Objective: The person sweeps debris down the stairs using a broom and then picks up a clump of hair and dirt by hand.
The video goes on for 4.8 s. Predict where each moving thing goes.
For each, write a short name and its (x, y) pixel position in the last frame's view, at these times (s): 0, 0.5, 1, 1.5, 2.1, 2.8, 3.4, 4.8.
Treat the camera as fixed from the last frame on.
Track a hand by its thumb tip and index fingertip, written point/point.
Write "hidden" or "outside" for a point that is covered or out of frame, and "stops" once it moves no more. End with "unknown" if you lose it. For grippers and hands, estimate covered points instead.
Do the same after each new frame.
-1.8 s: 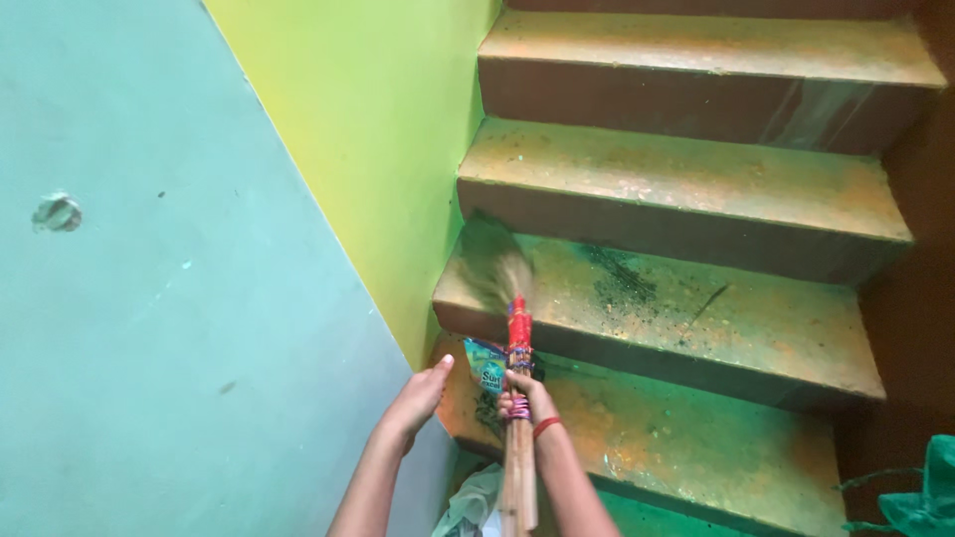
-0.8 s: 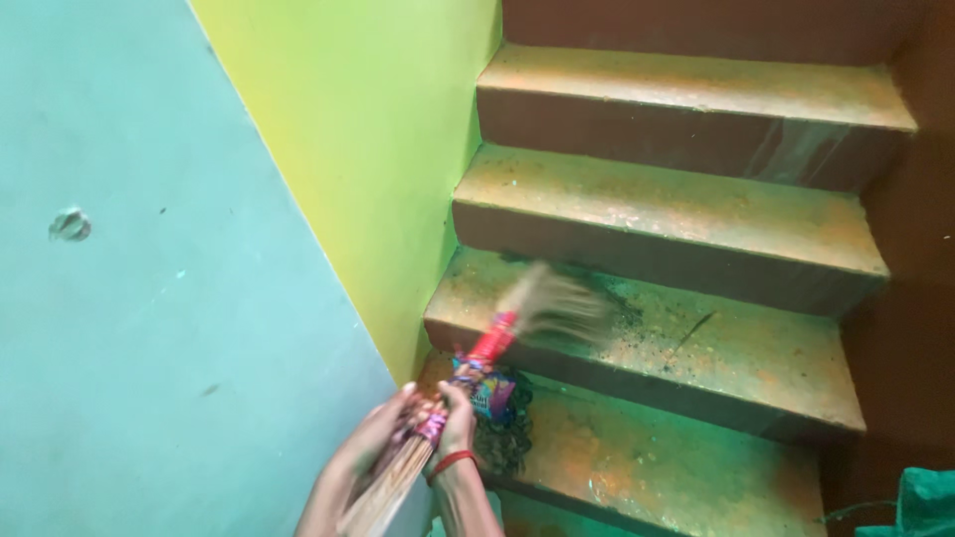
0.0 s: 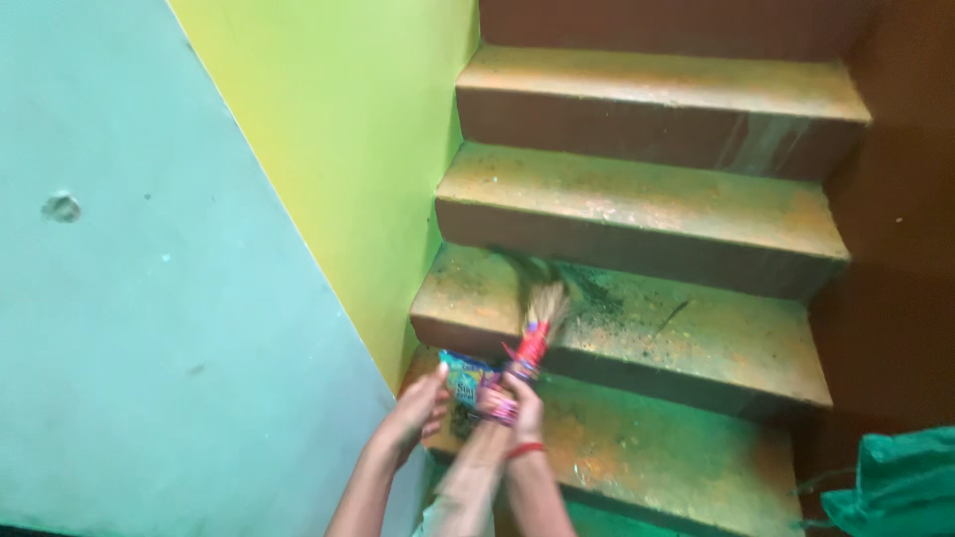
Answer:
grass broom with red-wrapped handle: (531, 345) (493, 338) (565, 307) (483, 269) (519, 269) (470, 353) (446, 378) (497, 404)
left hand: (440, 366)/(445, 375) (443, 358)/(448, 365) (422, 351)/(452, 364) (373, 358)/(423, 361) (380, 362)/(427, 367) (440, 362)/(476, 371) (415, 394)/(448, 400) (497, 439)/(519, 409)
right hand: (506, 375)/(497, 387) (509, 356)/(494, 374) (499, 339)/(488, 353) (475, 301)/(478, 317) (501, 328)/(498, 342) (489, 387)/(484, 397) (466, 446)/(468, 458) (569, 459)/(569, 439)

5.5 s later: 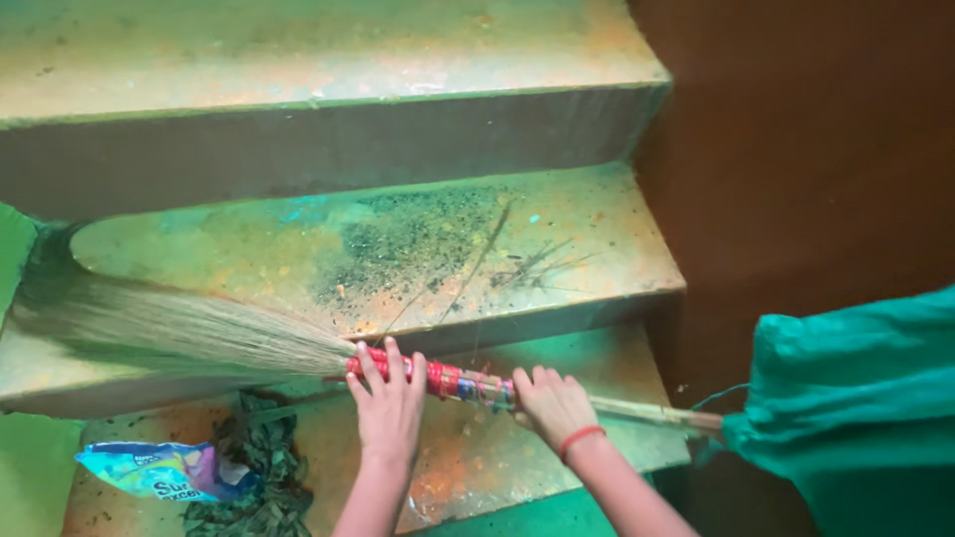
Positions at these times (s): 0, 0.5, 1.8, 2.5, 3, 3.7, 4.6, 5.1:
grass broom with red-wrapped handle: (367, 362) (488, 325) (265, 383) stops
blue Surf Excel detergent packet: (167, 471) (167, 471) (201, 334) (54, 166) (54, 204) stops
dark crumpled rag: (257, 485) (257, 485) (257, 485) (257, 485) (257, 485) (308, 404) (184, 325) (219, 221)
left hand: (402, 395)/(411, 351) (408, 372)/(455, 323) (168, 327)/(171, 300) (126, 267)/(39, 187) (227, 301)/(209, 240) (330, 446)/(304, 383) (65, 320)/(98, 286) (120, 335)/(135, 297)
right hand: (517, 412)/(524, 386) (630, 405)/(647, 394) (288, 392)/(307, 305) (200, 208)/(217, 192) (234, 256)/(240, 243) (345, 415)/(336, 399) (265, 376)/(263, 271) (226, 178)/(198, 162)

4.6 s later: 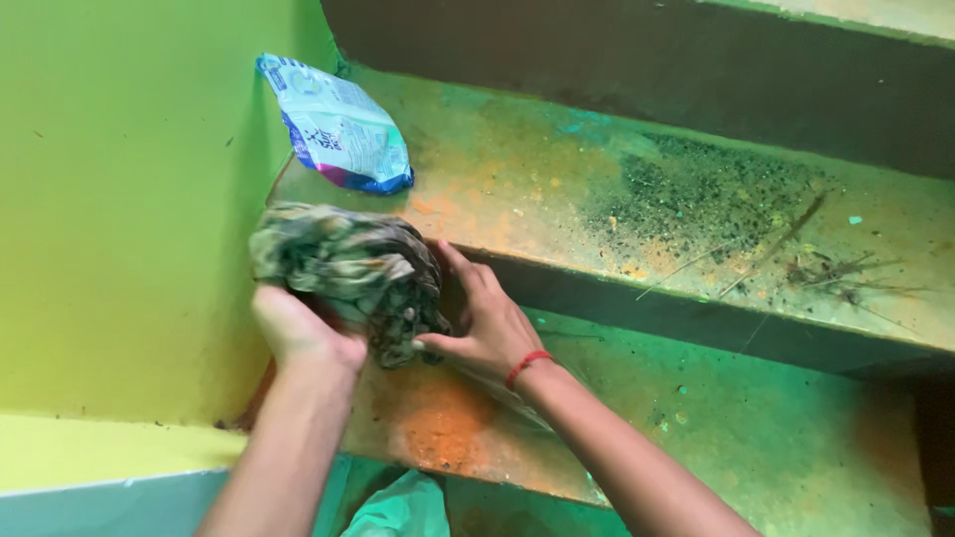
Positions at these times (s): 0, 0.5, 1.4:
dark crumpled rag: (355, 276) (408, 185) (438, 84)
left hand: (274, 242)/(308, 217) (319, 269)/(322, 237) (438, 431)/(403, 389)
right hand: (424, 344)/(443, 241) (458, 141)/(438, 120) (478, 450)/(477, 408)

